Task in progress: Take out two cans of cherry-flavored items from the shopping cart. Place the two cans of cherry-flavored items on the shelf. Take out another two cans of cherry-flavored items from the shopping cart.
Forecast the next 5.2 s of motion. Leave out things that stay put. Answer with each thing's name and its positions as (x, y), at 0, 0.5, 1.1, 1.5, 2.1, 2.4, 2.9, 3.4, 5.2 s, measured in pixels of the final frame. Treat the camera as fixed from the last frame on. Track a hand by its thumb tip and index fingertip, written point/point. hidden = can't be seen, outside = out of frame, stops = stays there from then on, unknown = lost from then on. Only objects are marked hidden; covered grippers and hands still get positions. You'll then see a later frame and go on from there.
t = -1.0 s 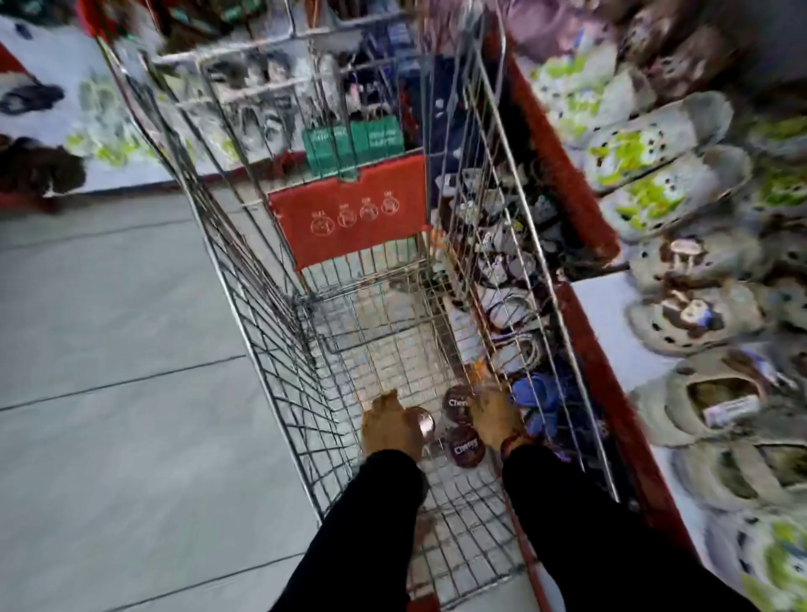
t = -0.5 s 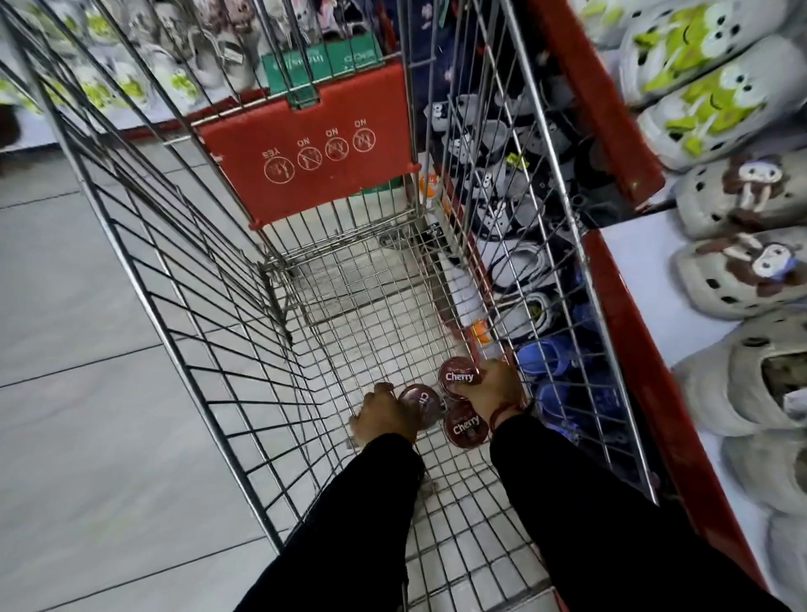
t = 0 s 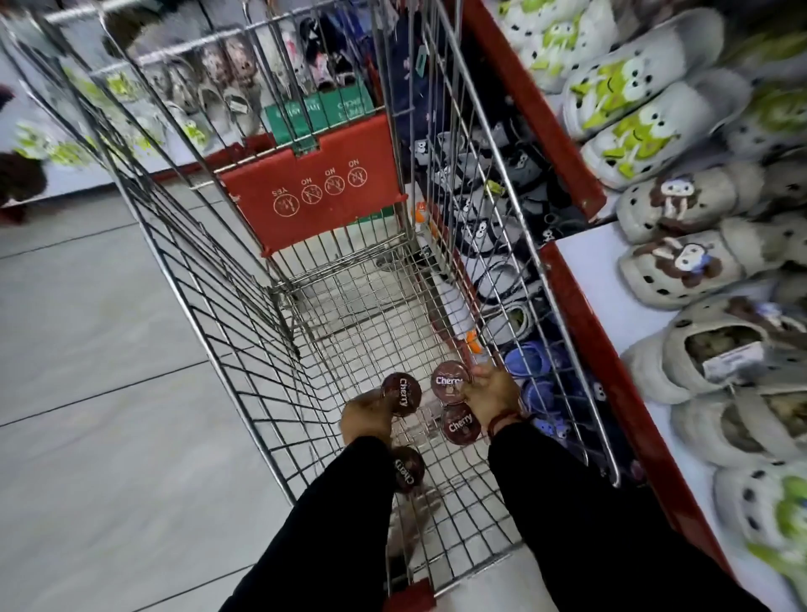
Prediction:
round dark red Cherry tin: (401, 392) (418, 416) hidden hidden hidden hidden hidden hidden hidden
round dark red Cherry tin: (450, 381) (498, 396) hidden hidden hidden hidden hidden hidden hidden
left hand: (397, 391)/(386, 397) (414, 417)/(391, 412) unknown
right hand: (459, 387)/(471, 376) (521, 417)/(532, 395) unknown

